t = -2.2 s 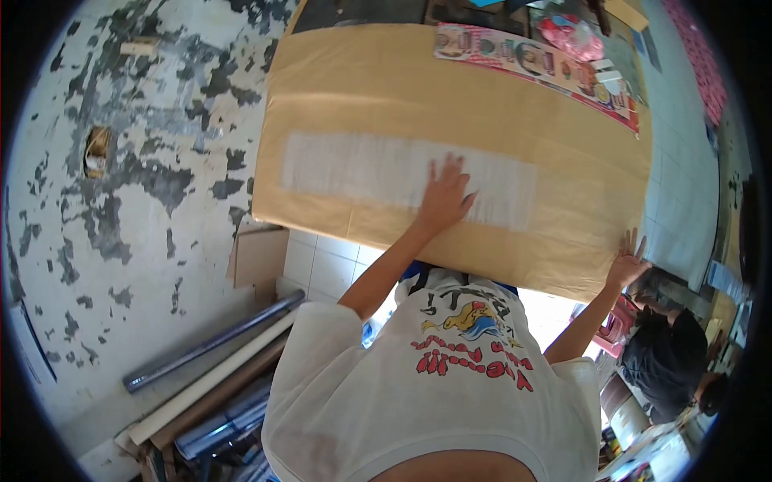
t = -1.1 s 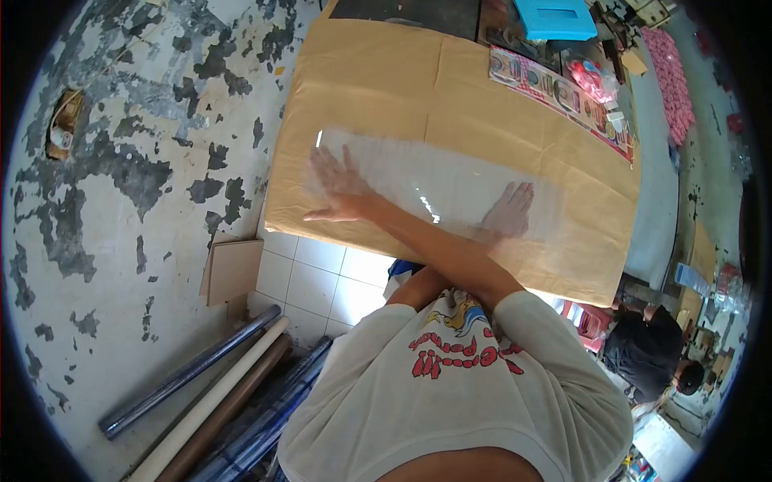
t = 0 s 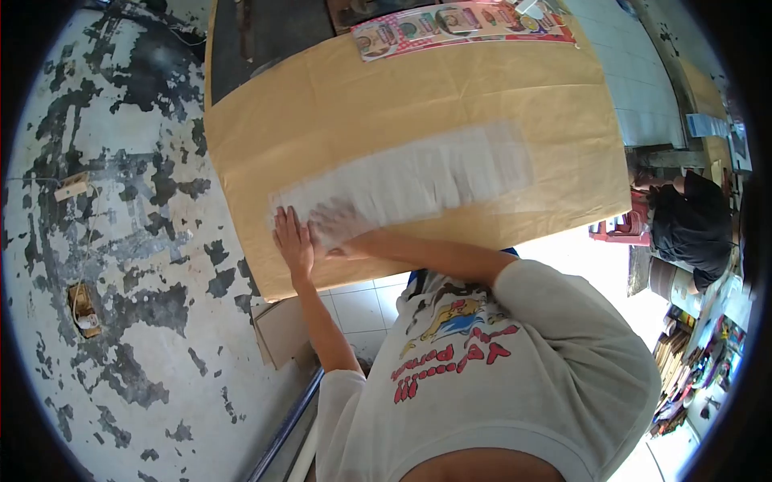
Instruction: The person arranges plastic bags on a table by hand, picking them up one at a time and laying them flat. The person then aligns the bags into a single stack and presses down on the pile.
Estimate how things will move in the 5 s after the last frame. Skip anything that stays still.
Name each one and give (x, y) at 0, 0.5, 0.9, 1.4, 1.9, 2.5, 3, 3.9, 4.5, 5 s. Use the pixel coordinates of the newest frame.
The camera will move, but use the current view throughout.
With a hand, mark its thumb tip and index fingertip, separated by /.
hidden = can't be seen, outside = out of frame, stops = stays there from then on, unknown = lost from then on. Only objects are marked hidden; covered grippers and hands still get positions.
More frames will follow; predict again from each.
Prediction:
clear plastic bag: hidden (536, 167) (573, 136) (562, 142) (614, 110) (328, 193) (383, 210) (384, 199) hidden hidden
left hand: (303, 224)/(290, 209) (293, 227)/(284, 211) (292, 222)/(281, 209) (406, 182)/(395, 164) (501, 174)/(495, 146) (500, 207)/(500, 177) (504, 264)/(510, 227) (512, 187)/(497, 146) (517, 187)/(507, 157) (515, 187)/(509, 157)
right hand: (330, 256)/(311, 229) (579, 149)/(589, 132) (620, 128)/(614, 115) (603, 122)/(606, 108) (657, 113)/(658, 93) (254, 245)/(239, 218) (285, 271)/(270, 250) (289, 273)/(275, 253) (616, 174)/(615, 170) (617, 149)/(609, 140)

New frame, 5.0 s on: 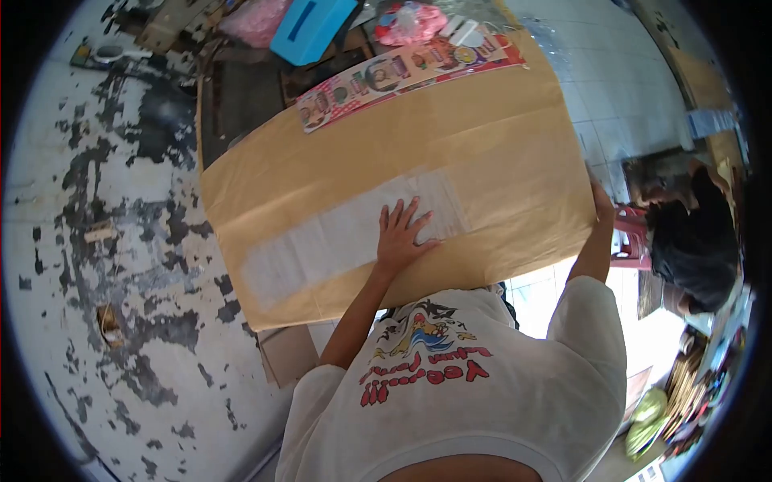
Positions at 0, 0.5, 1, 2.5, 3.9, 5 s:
clear plastic bag: (525, 187) (536, 171) (276, 201) (329, 255) hidden hidden
clear plastic bag: hidden hidden hidden hidden (524, 174) (317, 269)
left hand: (438, 243)/(430, 214) (435, 246)/(424, 213) (434, 249)/(413, 209) (450, 245)/(442, 203) (445, 226)/(452, 203) (454, 294)/(463, 273)
right hand: (588, 176)/(579, 167) (643, 129)/(628, 107) (187, 154)/(182, 95) (276, 321)/(260, 301) (688, 177)/(632, 60) (279, 319)/(254, 301)

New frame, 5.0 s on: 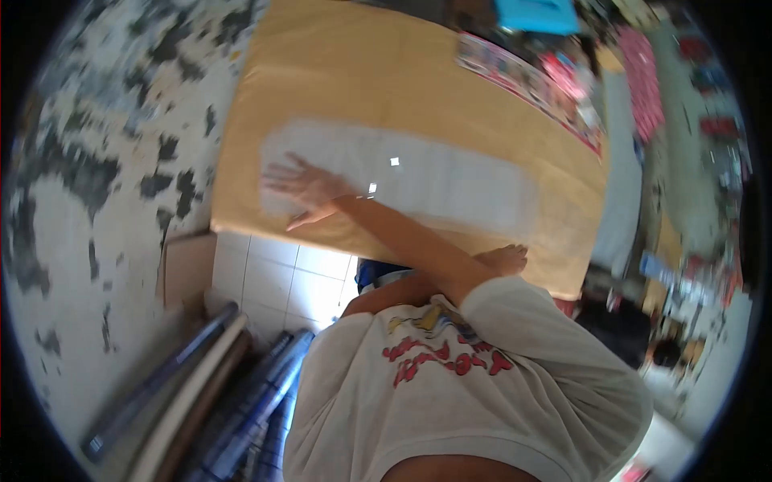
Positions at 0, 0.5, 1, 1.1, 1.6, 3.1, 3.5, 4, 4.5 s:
stack of clear plastic bags: (404, 178) (404, 178) (404, 178) (404, 178) (404, 178) (404, 178) (404, 178) (404, 178) (387, 179)
clear plastic bag: (398, 193) (414, 193) hidden hidden hidden hidden hidden hidden hidden
clear plastic bag: hidden hidden hidden (531, 225) (532, 233) (402, 192) (410, 198) (414, 212) hidden
left hand: (498, 284)/(519, 270) (524, 236)/(535, 209) (527, 236)/(536, 216) (528, 236)/(538, 217) unknown
right hand: (290, 229)/(265, 186) (289, 229)/(266, 186) (515, 218)/(509, 202) (573, 239)/(576, 229) (576, 253)/(571, 249) (305, 231)/(277, 211) (305, 230)/(277, 209) (353, 290)/(336, 276) (528, 183)/(535, 167)

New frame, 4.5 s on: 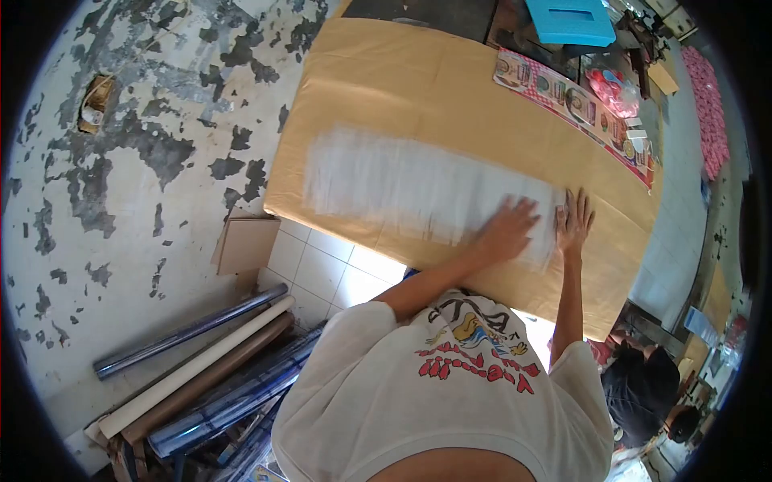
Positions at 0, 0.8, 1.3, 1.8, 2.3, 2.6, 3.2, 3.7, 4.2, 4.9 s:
left hand: (528, 238)/(534, 216) (345, 169)/(302, 166) (361, 204)/(324, 229) (327, 175)/(289, 198) (377, 190)/(333, 183) (439, 218)/(399, 176) (365, 163)/(343, 159) (341, 151)/(323, 153) (335, 148)/(319, 142) (532, 266)/(536, 217)
right hand: (560, 207)/(571, 190) (559, 206)/(570, 190) (473, 163)/(476, 147) (384, 165)/(396, 136) (380, 165)/(394, 139) (391, 163)/(394, 140) (528, 211)/(550, 186) (532, 216)/(550, 207) (551, 211)/(571, 195) (548, 202)/(554, 190)

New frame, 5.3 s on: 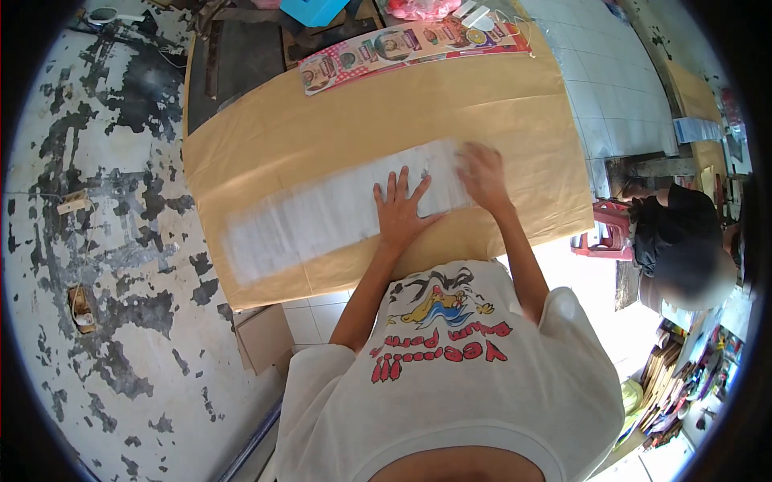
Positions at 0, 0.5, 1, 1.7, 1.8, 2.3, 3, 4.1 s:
clear plastic bag: hidden (520, 181) (543, 157) (225, 243) (254, 238) (301, 222) (321, 218) hidden
left hand: (442, 215)/(427, 179) (444, 213)/(430, 179) (444, 215)/(427, 178) (427, 197)/(423, 169) (426, 197)/(424, 172) (418, 233)/(411, 207) (465, 205)/(451, 163) (471, 206)/(463, 169)
right hand: (465, 170)/(466, 154) (584, 182)/(568, 189) (663, 168)/(635, 119) (227, 306)/(180, 245) (235, 301)/(195, 256) (255, 282)/(233, 266) (258, 281)/(243, 260) (618, 158)/(598, 154)

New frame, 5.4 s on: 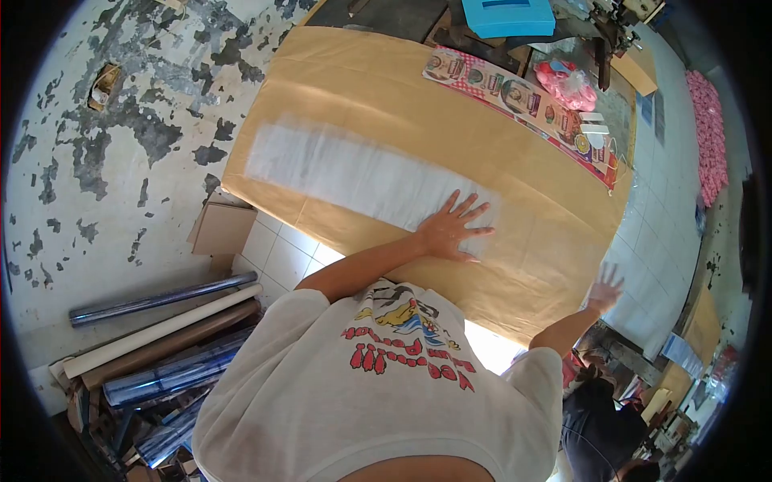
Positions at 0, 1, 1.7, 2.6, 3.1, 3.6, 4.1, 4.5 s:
clear plastic bag: (555, 253) (309, 159) (363, 187) (360, 203) hidden hidden hidden hidden
clear plastic bag: hidden hidden hidden hidden (525, 271) (549, 269) (443, 167) (292, 156)
left hand: (475, 261)/(493, 230) (464, 254)/(477, 221) (433, 267)/(443, 262) (465, 255)/(476, 218) (471, 254)/(481, 222) (469, 253)/(481, 220) (461, 258)/(471, 218) (454, 260)/(463, 218)
right hand: (633, 307)/(632, 282) (252, 169)/(243, 144) (264, 176)/(259, 153) (309, 229)/(310, 217) (566, 312)/(560, 310) (631, 346)/(638, 309) (566, 264)/(607, 60) (250, 180)/(236, 160)

